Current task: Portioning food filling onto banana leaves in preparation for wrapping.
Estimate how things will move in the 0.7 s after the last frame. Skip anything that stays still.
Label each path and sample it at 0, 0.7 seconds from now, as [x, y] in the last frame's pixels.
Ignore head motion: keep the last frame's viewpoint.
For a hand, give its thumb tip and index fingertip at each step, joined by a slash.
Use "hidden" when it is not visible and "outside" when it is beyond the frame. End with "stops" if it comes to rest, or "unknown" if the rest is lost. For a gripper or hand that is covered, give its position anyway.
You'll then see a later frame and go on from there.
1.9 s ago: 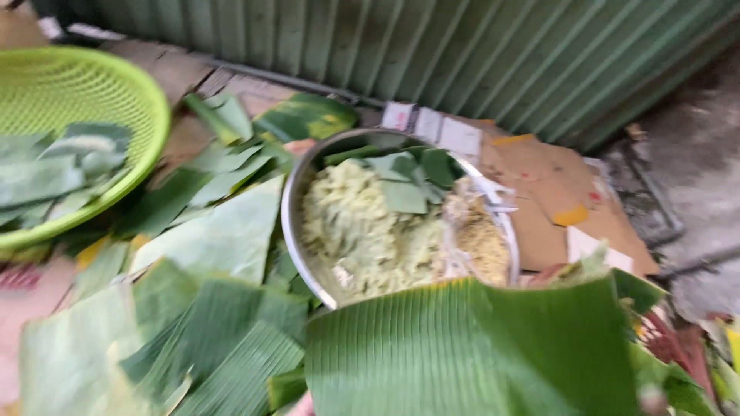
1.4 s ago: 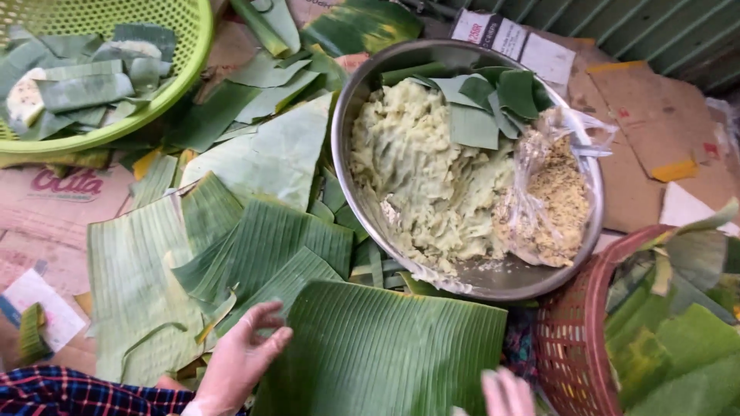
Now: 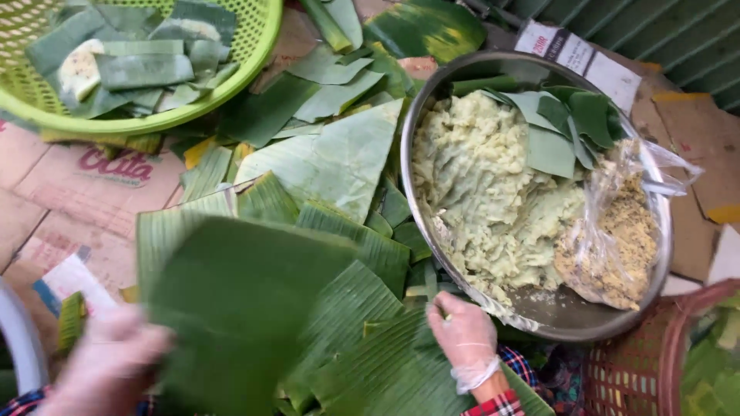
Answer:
large dark green banana leaf sheet: [249, 312] [333, 358]
left hand: [169, 339]/[191, 325] [298, 322]/[310, 316]
right hand: [432, 309]/[436, 313] [400, 334]/[398, 322]

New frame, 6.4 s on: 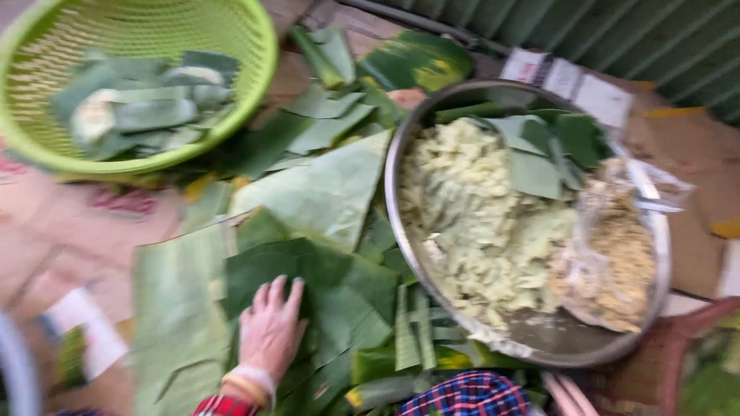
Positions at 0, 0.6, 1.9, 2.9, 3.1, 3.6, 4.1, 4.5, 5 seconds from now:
small portion of pale dough: hidden hidden [314, 310] [324, 318] [327, 315] [326, 309] [326, 296] [294, 294] [293, 292]
left hand: [301, 325]/[296, 279] [320, 316]/[326, 280] [304, 321]/[304, 294] [306, 313]/[309, 304] [310, 314]/[312, 288] [327, 342]/[322, 290] [310, 303]/[314, 289] [339, 319]/[346, 278] [299, 294]/[303, 287]
right hand: [549, 400]/[544, 380] [440, 243]/[452, 253] [320, 315]/[315, 294] [467, 359]/[490, 308] [473, 336]/[467, 306] [391, 335]/[395, 317] [332, 281]/[330, 283] [336, 277]/[321, 266] [297, 341]/[328, 270]

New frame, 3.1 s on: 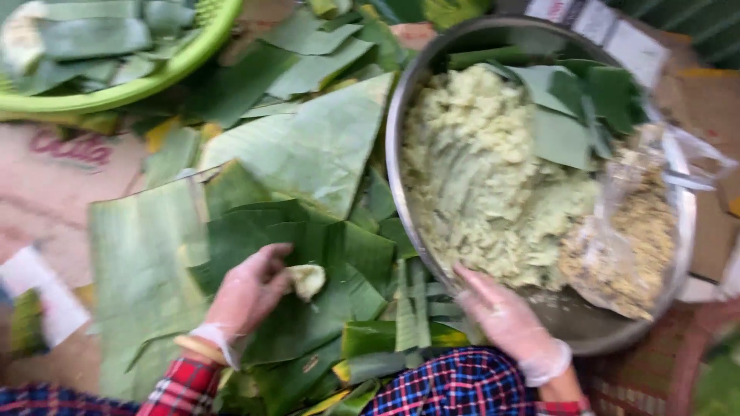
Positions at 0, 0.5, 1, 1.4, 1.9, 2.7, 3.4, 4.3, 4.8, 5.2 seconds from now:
small portion of pale dough: [305, 280] [304, 274] [301, 259] [263, 260] [261, 258] [272, 253] [285, 274] [293, 270] [302, 268] [280, 277]
left hand: [287, 280]/[287, 251] [306, 308]/[299, 253] [285, 266]/[290, 250] [320, 289]/[328, 242] [272, 261]/[277, 253] [266, 269]/[265, 242] [273, 273]/[279, 267] [284, 268]/[288, 260] [285, 275]/[285, 261] [241, 256]/[242, 242]
right hand: [464, 300]/[457, 268] [379, 304]/[383, 283] [310, 242]/[308, 244] [317, 244]/[298, 227] [273, 313]/[307, 234] [297, 292]/[307, 242] [292, 298]/[287, 285] [306, 272]/[302, 261] [314, 295]/[313, 248] [650, 239]/[646, 223]

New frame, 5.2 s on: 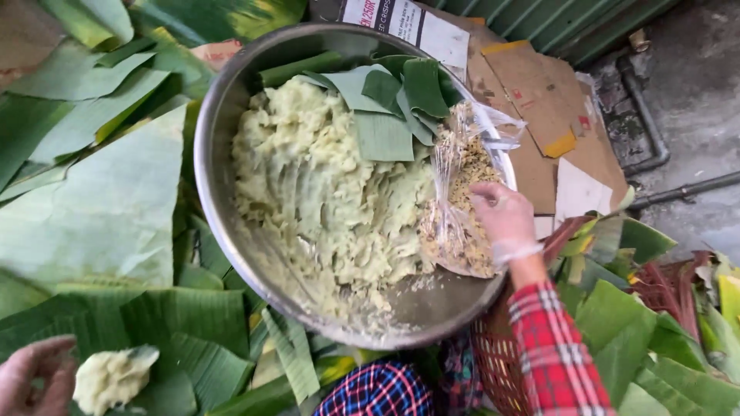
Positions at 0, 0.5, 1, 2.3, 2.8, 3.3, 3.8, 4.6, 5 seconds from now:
left hand: [68, 361]/[62, 344] [46, 376]/[46, 352] [31, 414]/[28, 396] [26, 398]/[34, 380] outside [57, 356]/outside [151, 348]/[105, 303] outside [73, 403]/[67, 398]
right hand: [474, 204]/[470, 190] [457, 209]/[454, 200] [429, 216]/[428, 203] [115, 380]/[103, 354] [9, 404]/[7, 333] [97, 337]/[89, 298] [480, 257]/[485, 219] [388, 284]/[384, 282] [206, 366]/[209, 352]

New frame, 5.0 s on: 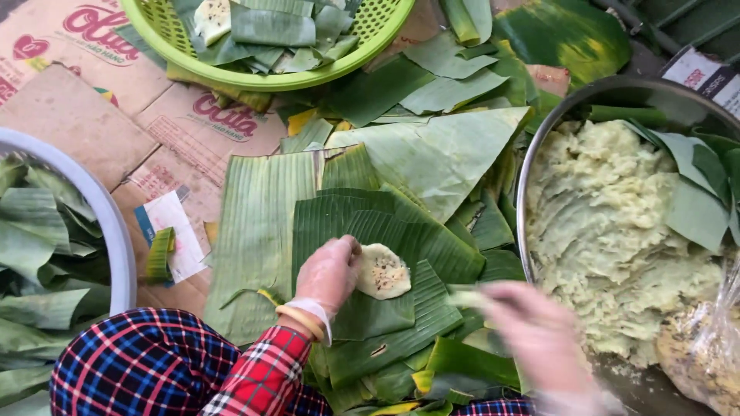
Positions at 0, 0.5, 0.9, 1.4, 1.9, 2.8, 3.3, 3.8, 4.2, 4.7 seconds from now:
large dark green banana leaf sheet: [368, 277] [368, 277] [368, 277] [368, 277] [349, 258] [337, 268] [336, 264] [355, 313] [337, 278] [337, 278]
small portion of pale dough: [382, 272] [379, 269] [391, 271] [344, 271] stops
left hand: [358, 261]/[354, 256] [359, 259]/[357, 258] [383, 269]/[388, 262] [349, 262]/[351, 258] [324, 243]/[330, 225] [374, 349]/[367, 341] [338, 331]/[320, 305] [361, 408]/[339, 382] [338, 258]/[336, 260] [355, 226]/[352, 218]
right hand: [474, 303]/[471, 294] [393, 264]/[388, 254] [498, 267]/[508, 252] [349, 306]/[388, 257] [330, 253]/[336, 211] [329, 223]/[347, 183] [313, 241]/[325, 203] [413, 291]/[409, 256] [370, 327]/[391, 280] [341, 305]/[363, 250]

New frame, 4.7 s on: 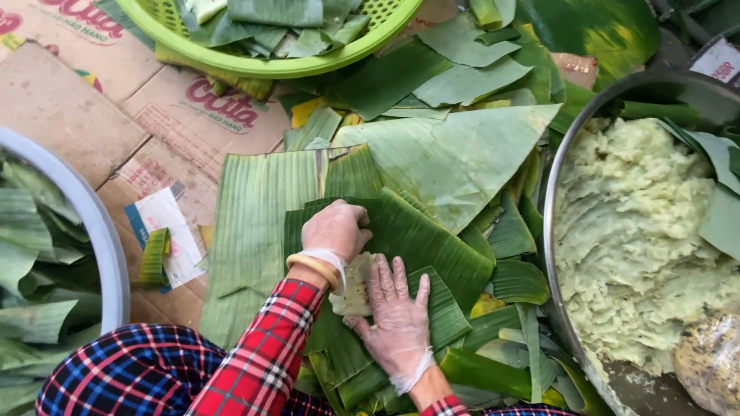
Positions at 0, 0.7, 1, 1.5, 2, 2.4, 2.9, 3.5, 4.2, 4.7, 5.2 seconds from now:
large dark green banana leaf sheet: [358, 295] [358, 295] [358, 295] [358, 295] [358, 295] [358, 295] [358, 295] [358, 295] [335, 296] [334, 281] [336, 299]
small pale banana leaf strip: hidden hidden hidden [362, 284] [361, 274] [358, 297] [351, 296] [344, 293] [319, 282] [301, 287] [325, 297]
left hand: [364, 236]/[361, 228] [336, 234]/[345, 234] [360, 255]/[369, 254] [316, 307]/[331, 278] [326, 282]/[335, 261] [329, 283]/[331, 284] [326, 296]/[325, 290] [326, 277]/[329, 279] [312, 349]/[308, 343] [319, 365]/[312, 361] [330, 374]/[327, 362]
right hand: [347, 319]/[372, 264] [339, 289]/[350, 240] [392, 267]/[389, 232] [395, 308]/[379, 281] [382, 288]/[382, 247] [380, 309]/[371, 294] [365, 314]/[357, 299] [346, 288]/[349, 287] [328, 289]/[326, 248] [285, 294]/[290, 247] [350, 305]/[355, 300]

